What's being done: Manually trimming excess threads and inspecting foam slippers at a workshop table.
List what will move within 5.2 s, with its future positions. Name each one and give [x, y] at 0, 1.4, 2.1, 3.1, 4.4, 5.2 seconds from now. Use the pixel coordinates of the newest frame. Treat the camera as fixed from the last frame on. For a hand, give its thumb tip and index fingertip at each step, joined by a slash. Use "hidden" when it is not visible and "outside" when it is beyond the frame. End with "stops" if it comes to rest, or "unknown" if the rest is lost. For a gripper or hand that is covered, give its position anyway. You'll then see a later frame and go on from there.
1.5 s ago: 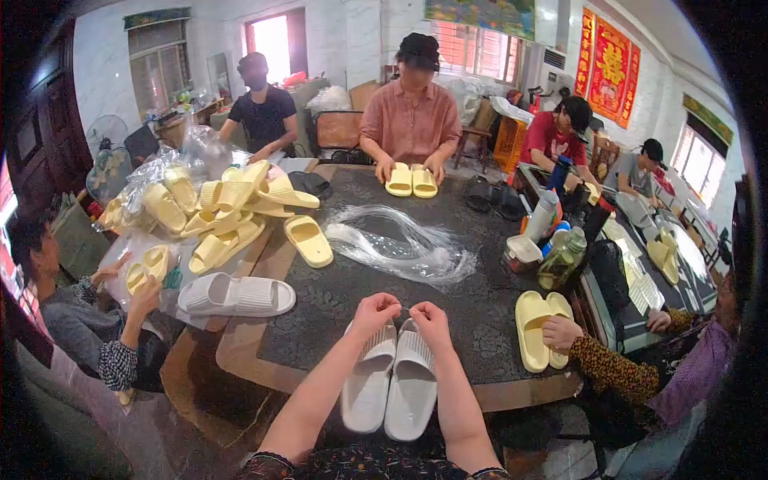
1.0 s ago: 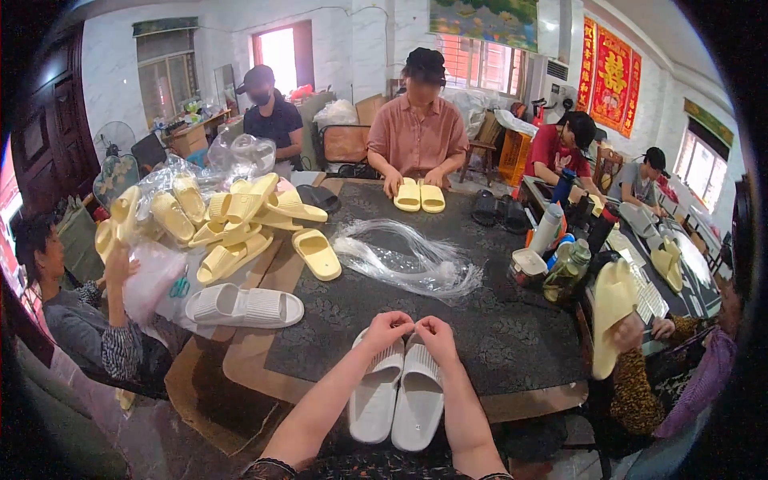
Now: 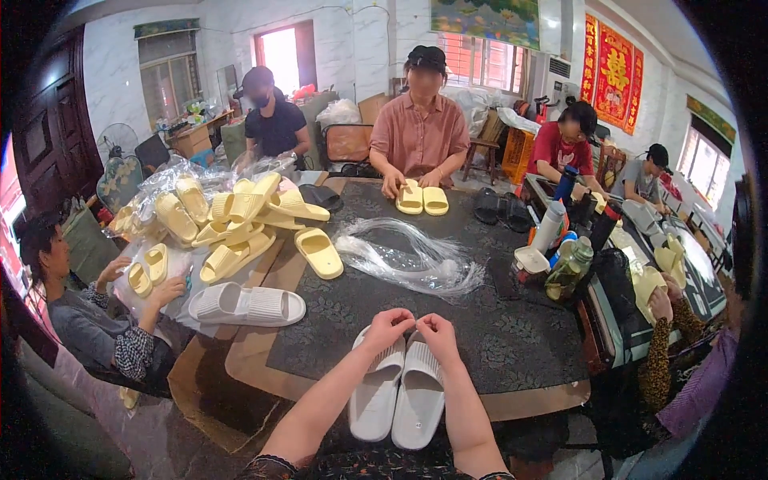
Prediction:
light grey foam slipper: [376, 386] [376, 386] [376, 386] [403, 382] [531, 337] [531, 337]
light grey foam slipper: [419, 392] [419, 392] [419, 392] [450, 382] [559, 348] [559, 348]
light grey foam slipper: [230, 304] [230, 304] [230, 304] [230, 304] [352, 353] [374, 360]
light grey foam slipper: [262, 306] [262, 306] [262, 306] [262, 306] [402, 332] [422, 367]
left hand: [412, 323]/[412, 320] [406, 317]/[405, 315] [406, 316]/[405, 314] [303, 284]/[274, 274] [372, 359]/[347, 333] [370, 343]/[386, 343]
right hand: [419, 323]/[418, 324] [420, 322]/[420, 324] [422, 321]/[423, 321] [424, 377]/[440, 384] [394, 353]/[422, 325] [442, 352]/[433, 333]

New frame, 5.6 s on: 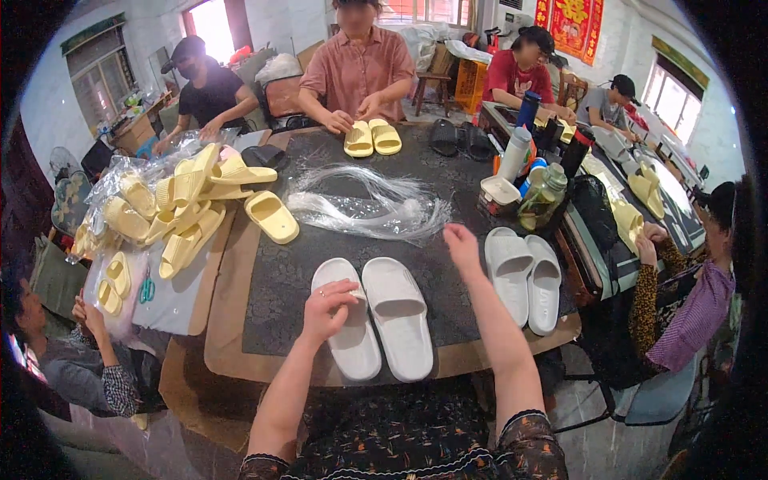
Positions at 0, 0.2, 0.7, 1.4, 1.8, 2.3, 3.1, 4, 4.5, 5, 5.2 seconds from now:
light grey foam slipper: [347, 320] [346, 320] [343, 321] [342, 322] [345, 327] [341, 321] [344, 331] [349, 340] [342, 351] stops
clear plastic tie: hidden [446, 216] [449, 212] [565, 212] [417, 315] [366, 340] [344, 314] [364, 309] [400, 307] [393, 296] [385, 301]
left hand: [335, 310]/[345, 305] [343, 308]/[352, 304] [341, 311]/[349, 306] [341, 307]/[350, 302] [353, 309]/[355, 298] [359, 335]/[366, 333] [330, 287]/[320, 289] [345, 276]/[347, 275] [337, 274]/[342, 273] [365, 264]/[365, 263] [381, 271]/[381, 270]
right hand: [434, 233]/[434, 227] [452, 206]/[453, 204] [463, 187]/[461, 191] [613, 195]/[607, 188] [433, 306]/[429, 309] [366, 340]/[368, 349] [351, 323]/[363, 325] [371, 328]/[374, 333] [472, 313]/[470, 317] [418, 320]/[418, 327] [392, 324]/[396, 329]

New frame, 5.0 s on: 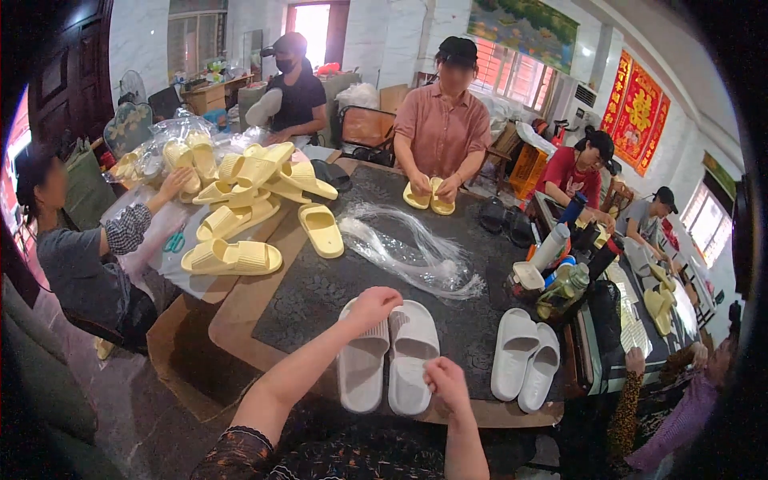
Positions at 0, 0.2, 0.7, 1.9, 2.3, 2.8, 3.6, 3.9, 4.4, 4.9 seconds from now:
light grey foam slipper: [413, 355] [413, 355] [413, 367] [409, 376] stops
clear plastic tie: [414, 336] [403, 339] [406, 346] [387, 313] [392, 302] [390, 303] [391, 307] stops
left hand: [400, 300]/[400, 299] [409, 311]/[409, 311] [414, 324]/[413, 328] [386, 302]/[390, 301] [381, 297]/[384, 292] [384, 299]/[387, 296] [387, 305]/[389, 304] [388, 307]/[390, 306] stops
right hand: [429, 364]/[426, 371] [402, 361]/[403, 367] [409, 358]/[411, 349] [390, 313]/[392, 312] [399, 306]/[399, 307] [397, 308]/[396, 309] stops

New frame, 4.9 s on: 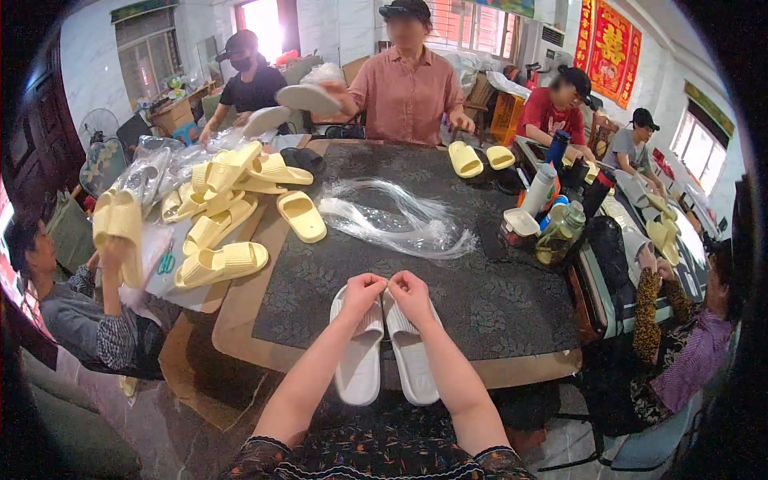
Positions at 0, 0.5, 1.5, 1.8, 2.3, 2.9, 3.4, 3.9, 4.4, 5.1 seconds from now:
light grey foam slipper: [358, 349] [358, 349] [358, 349] [358, 349] [361, 339] [508, 322] [527, 312] stops
light grey foam slipper: [412, 348] [412, 348] [412, 348] [418, 342] [409, 325] [545, 311] [558, 311] stops
yellow foam slipper: [208, 266] [208, 266] [208, 266] [208, 266] [269, 266] [351, 341] [350, 326] [352, 343] [372, 336] [375, 333]
yellow foam slipper: [235, 259] [235, 259] [235, 259] [235, 259] [295, 286] [392, 325] [390, 318] [412, 329] [416, 331] [418, 326]
left hand: [384, 282]/[385, 283] [383, 279]/[384, 281] [362, 258]/[365, 257] [266, 240]/[243, 240] [279, 261]/[278, 268] [362, 331]/[350, 325] [360, 334]/[325, 309] [341, 330]/[335, 306] [382, 320]/[397, 303] [386, 325]/[396, 302]
right hand: [390, 284]/[392, 284] [390, 282]/[391, 283] [384, 282]/[387, 280] [395, 348]/[414, 345] [380, 328]/[396, 323] [531, 310]/[538, 309] [441, 318]/[462, 287] [429, 318]/[427, 294] [424, 309]/[420, 298] [473, 234]/[476, 231]

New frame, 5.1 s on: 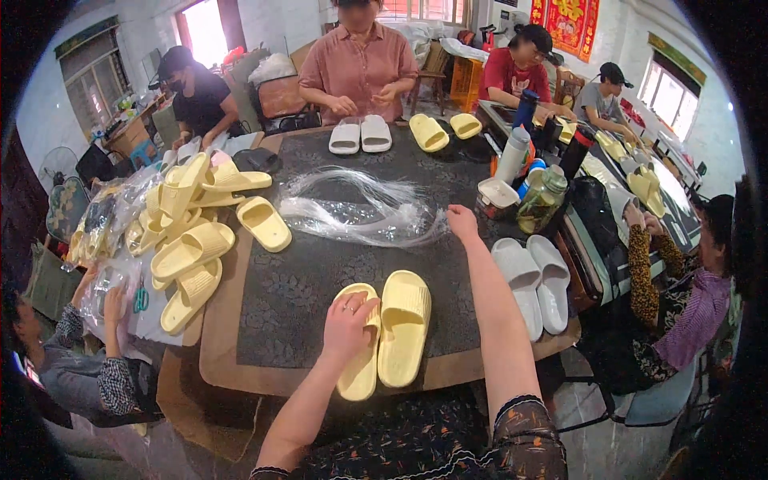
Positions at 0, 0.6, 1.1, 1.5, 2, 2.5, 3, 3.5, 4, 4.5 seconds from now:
clear plastic tie: [439, 216] [444, 211] [495, 222] [549, 242] [577, 278] [369, 354] [364, 372] [363, 344] [365, 317] [410, 323]
left hand: [367, 327]/[373, 303] [367, 327]/[371, 302] [369, 325]/[373, 301] [368, 324]/[373, 300] [364, 321]/[370, 299] [364, 364]/[363, 339] [345, 350]/[343, 347] [336, 322]/[331, 314] [362, 286]/[349, 287] [364, 272]/[363, 270]
right hand: [443, 212]/[446, 207] [466, 193]/[463, 195] [557, 211]/[549, 209] [604, 245]/[598, 241] [610, 254]/[604, 252] [374, 357]/[373, 362] [381, 394]/[387, 398] [388, 367]/[396, 368] [364, 334]/[374, 335] [453, 355]/[455, 355]

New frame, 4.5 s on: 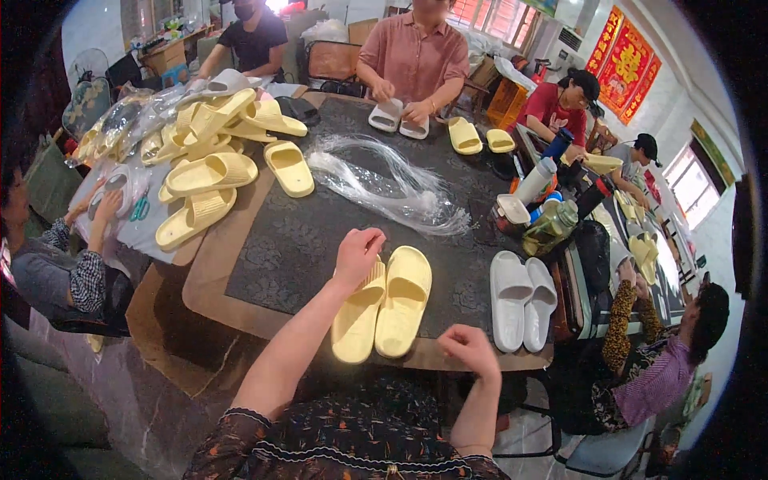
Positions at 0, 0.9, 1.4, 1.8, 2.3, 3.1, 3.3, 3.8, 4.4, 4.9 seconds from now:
yellow foam slipper: [403, 301] [403, 301] [410, 315] [406, 322] stops
clear plastic tie: [410, 300] [408, 298] [397, 290] [394, 287] [393, 284] [377, 252] [382, 242] stops
left hand: [382, 239]/[380, 238] [397, 259]/[394, 260] [404, 269]/[400, 270] [405, 270]/[405, 272] [398, 260]/[396, 260] [374, 241]/[376, 242] [375, 238]/[377, 235] [380, 241]/[382, 239] stops
right hand: [442, 342]/[443, 343] [420, 325]/[418, 332] [402, 298]/[399, 292] [397, 295]/[392, 289] [408, 309]/[399, 303] [379, 257]/[381, 255] [389, 247]/[389, 246] stops

